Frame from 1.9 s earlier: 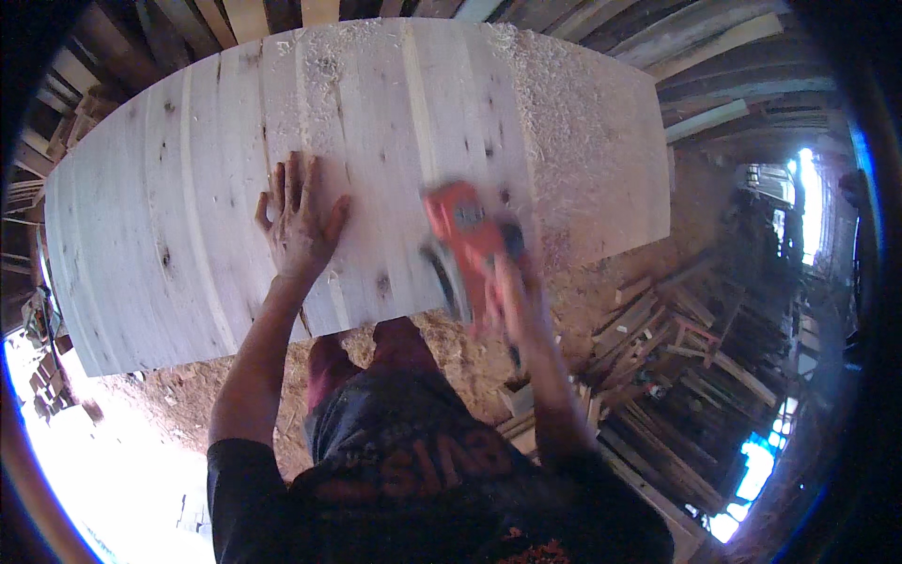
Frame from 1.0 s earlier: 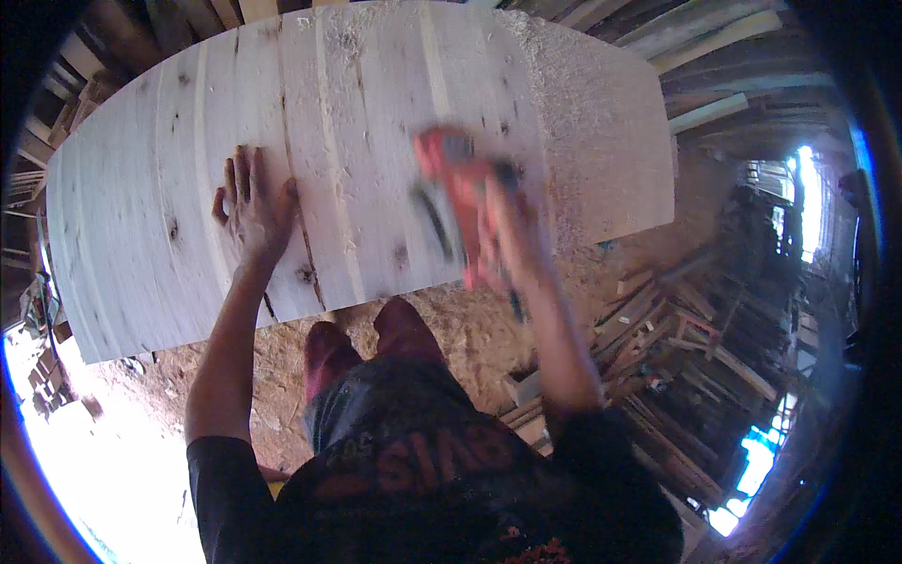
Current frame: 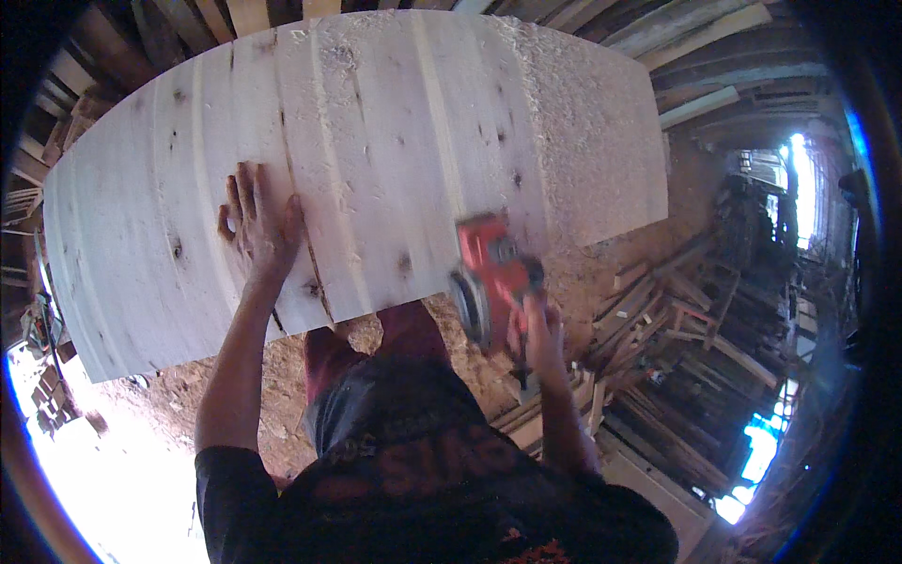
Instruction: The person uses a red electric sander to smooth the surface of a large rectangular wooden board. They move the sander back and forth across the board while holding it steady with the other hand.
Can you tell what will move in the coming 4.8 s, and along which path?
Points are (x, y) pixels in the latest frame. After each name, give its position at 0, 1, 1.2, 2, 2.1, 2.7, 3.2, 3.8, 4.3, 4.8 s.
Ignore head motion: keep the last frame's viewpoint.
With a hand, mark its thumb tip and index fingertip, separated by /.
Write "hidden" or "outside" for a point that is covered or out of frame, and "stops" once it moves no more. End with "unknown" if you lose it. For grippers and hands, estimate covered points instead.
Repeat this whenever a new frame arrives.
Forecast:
red electric sander (planer): (493, 285) (546, 270) (540, 187) (564, 238) (555, 189) (573, 205) (566, 121) (581, 216) (605, 322) (585, 289)
left hand: (291, 199)/(256, 169) (273, 204)/(244, 172) (269, 204)/(243, 172) (445, 189)/(426, 148) (447, 189)/(428, 147) (441, 191)/(419, 150) (433, 195)/(412, 155) (420, 104)/(398, 67) (428, 46)/(401, 12) (424, 115)/(396, 69)
right hand: (529, 278)/(510, 304) (569, 276)/(553, 296) (570, 171)/(541, 190) (585, 245)/(571, 252) (583, 182)/(561, 193) (592, 209)/(577, 218) (586, 93)/(561, 101) (595, 226)/(579, 221) (626, 337)/(607, 345) (607, 312)/(592, 316)

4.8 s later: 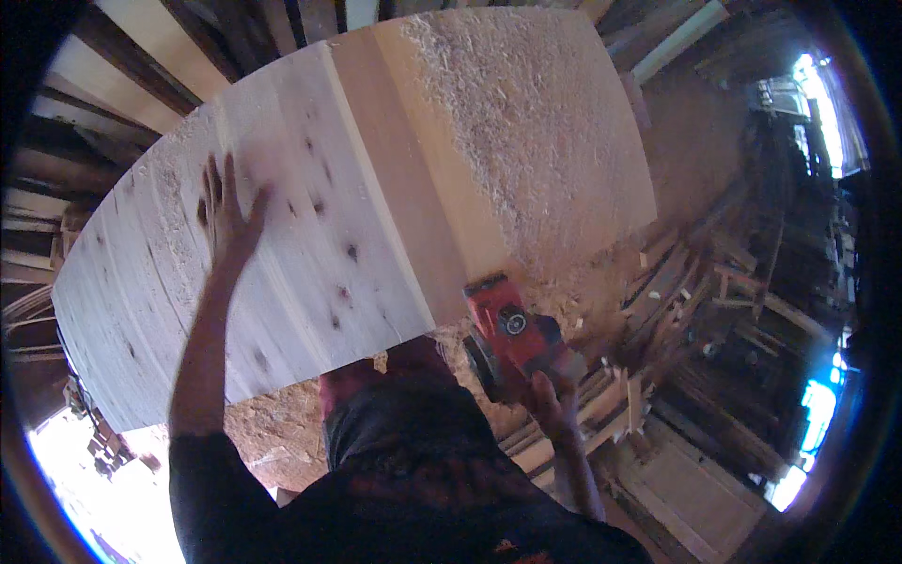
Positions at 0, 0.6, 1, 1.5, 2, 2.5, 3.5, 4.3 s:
red electric sander (planer): (507, 338) (433, 121) (469, 313) (396, 155) (407, 262) (386, 271) (477, 343) (495, 255)
left hand: (266, 186)/(224, 153) (258, 247)/(220, 220) (265, 244)/(225, 219) (255, 253)/(218, 224) (226, 282)/(191, 262) (226, 279)/(189, 260) (224, 283)/(188, 264) (310, 248)/(282, 216)
right hand: (537, 368)/(522, 371) (447, 67)/(428, 96) (505, 326)/(496, 353) (408, 96)/(401, 125) (435, 238)/(424, 248) (405, 251)/(403, 263) (516, 349)/(502, 371) (522, 237)/(501, 264)

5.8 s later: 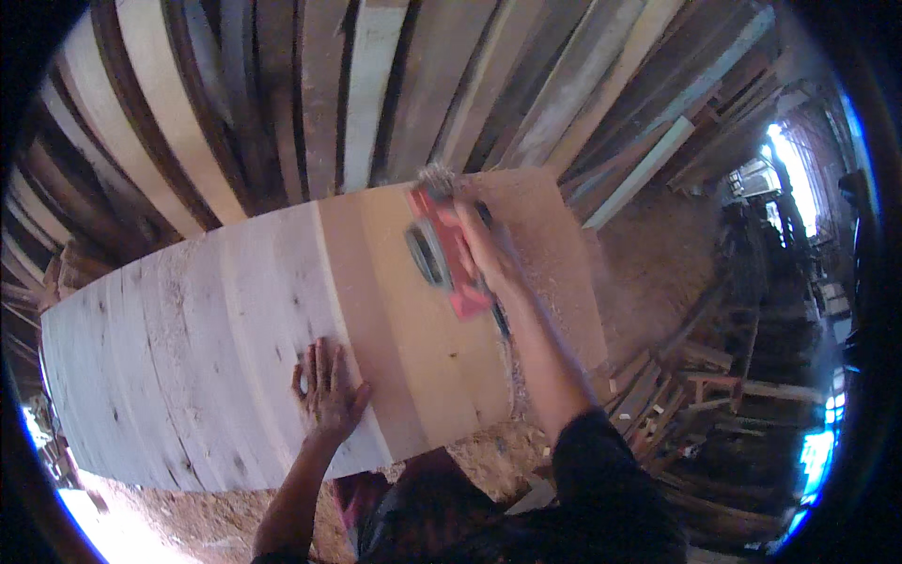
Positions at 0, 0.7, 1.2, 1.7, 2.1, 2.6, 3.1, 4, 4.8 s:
red electric sander (planer): (451, 247) (524, 434) (529, 457) (494, 315) (516, 404) (512, 270) (549, 416) (572, 404) (581, 372)
left hand: (364, 385)/(335, 349) (322, 257)/(300, 218) (339, 248)/(306, 208) (301, 367)/(265, 335) (301, 365)/(267, 335) (293, 364)/(261, 335) (325, 359)/(299, 328) (436, 383)/(421, 346) (440, 351)/(421, 313)
right hand: (461, 202)/(450, 230) (540, 452)/(527, 447) (546, 488)/(536, 483) (511, 279)/(497, 299) (544, 405)/(527, 415) (527, 232)/(518, 259) (568, 421)/(560, 433) (585, 411)/(573, 410) (597, 377)/(585, 371)

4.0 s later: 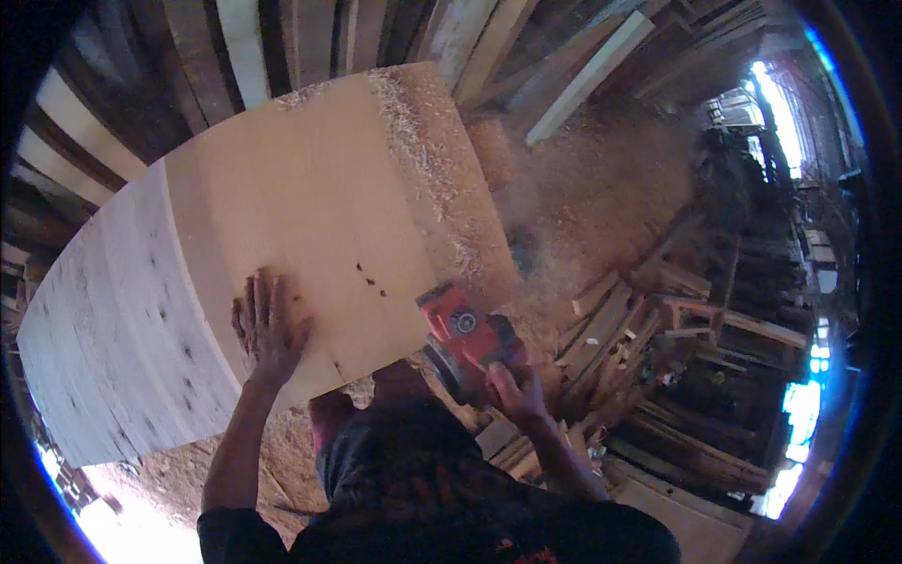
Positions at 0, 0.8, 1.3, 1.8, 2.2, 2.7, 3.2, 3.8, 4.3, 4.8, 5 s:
red electric sander (planer): (468, 343) (472, 301) (437, 163) (500, 315) (450, 146) (512, 274) (535, 374) (494, 244) (455, 206) (463, 275) (422, 181)
left hand: (305, 318)/(277, 278) (305, 281)/(276, 241) (335, 238)/(303, 195) (333, 239)/(302, 196) (333, 239)/(303, 196) (326, 235)/(299, 191) (255, 232)/(224, 202) (255, 245)/(224, 215) (258, 244)/(226, 213) (267, 246)/(234, 216) (270, 248)/(236, 216)
right hand: (484, 353)/(472, 350) (493, 309)/(481, 299) (448, 123)/(441, 144) (521, 316)/(511, 305) (462, 102)/(451, 127) (537, 276)/(525, 281) (556, 390)/(544, 393) (523, 230)/(513, 259) (474, 181)/(477, 210) (496, 276)/(474, 290) (447, 141)/(434, 171)

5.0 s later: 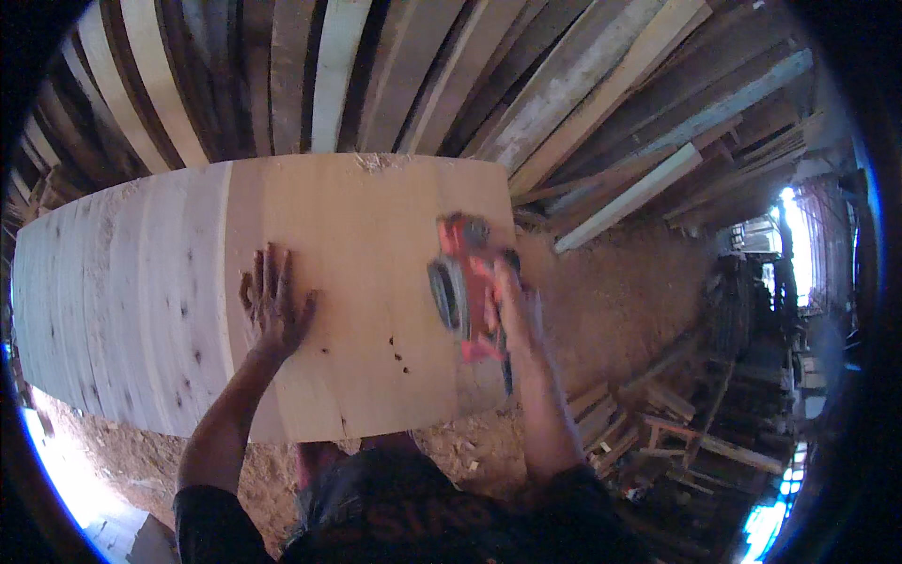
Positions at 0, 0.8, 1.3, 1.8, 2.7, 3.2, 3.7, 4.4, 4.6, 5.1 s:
red electric sander (planer): (469, 285) (461, 435) (431, 206) (434, 413) (411, 210) (418, 438) (418, 180) (473, 471) (473, 515) (448, 499)
left hand: (308, 293)/(285, 252) (309, 283)/(287, 244) (311, 292)/(287, 252) (313, 289)/(288, 249) (317, 287)/(292, 248) (319, 285)/(294, 244) (315, 291)/(290, 249) (306, 279)/(285, 239) (367, 340)/(358, 297) (329, 472)/(330, 465)
right hand: (502, 257)/(481, 277) (489, 451)/(480, 468) (456, 161)/(445, 187) (459, 423)/(447, 438) (435, 156)/(414, 182) (444, 460)/(437, 477) (439, 132)/(428, 161) (499, 483)/(481, 484) (500, 517)/(486, 510) (473, 506)/(460, 498)

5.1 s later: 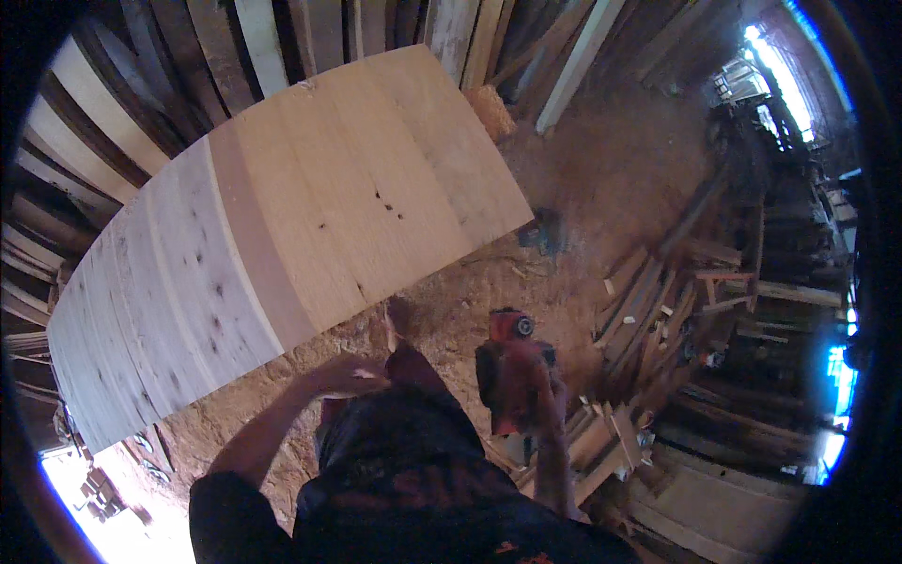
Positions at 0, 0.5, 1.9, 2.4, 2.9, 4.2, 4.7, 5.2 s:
red electric sander (planer): (510, 369) (503, 302) (388, 259) (327, 121) (382, 295) (346, 293) (261, 101) (331, 318)
left hand: (380, 382)/(382, 379) (226, 257)/(199, 245) unknown
right hand: (538, 366)/(523, 366) (534, 308)/(521, 321) (420, 255)/(413, 282) (320, 69)/(317, 95) (412, 299)/(417, 328) (371, 297)/(376, 324) (254, 54)/(259, 80) (351, 311)/(354, 336)

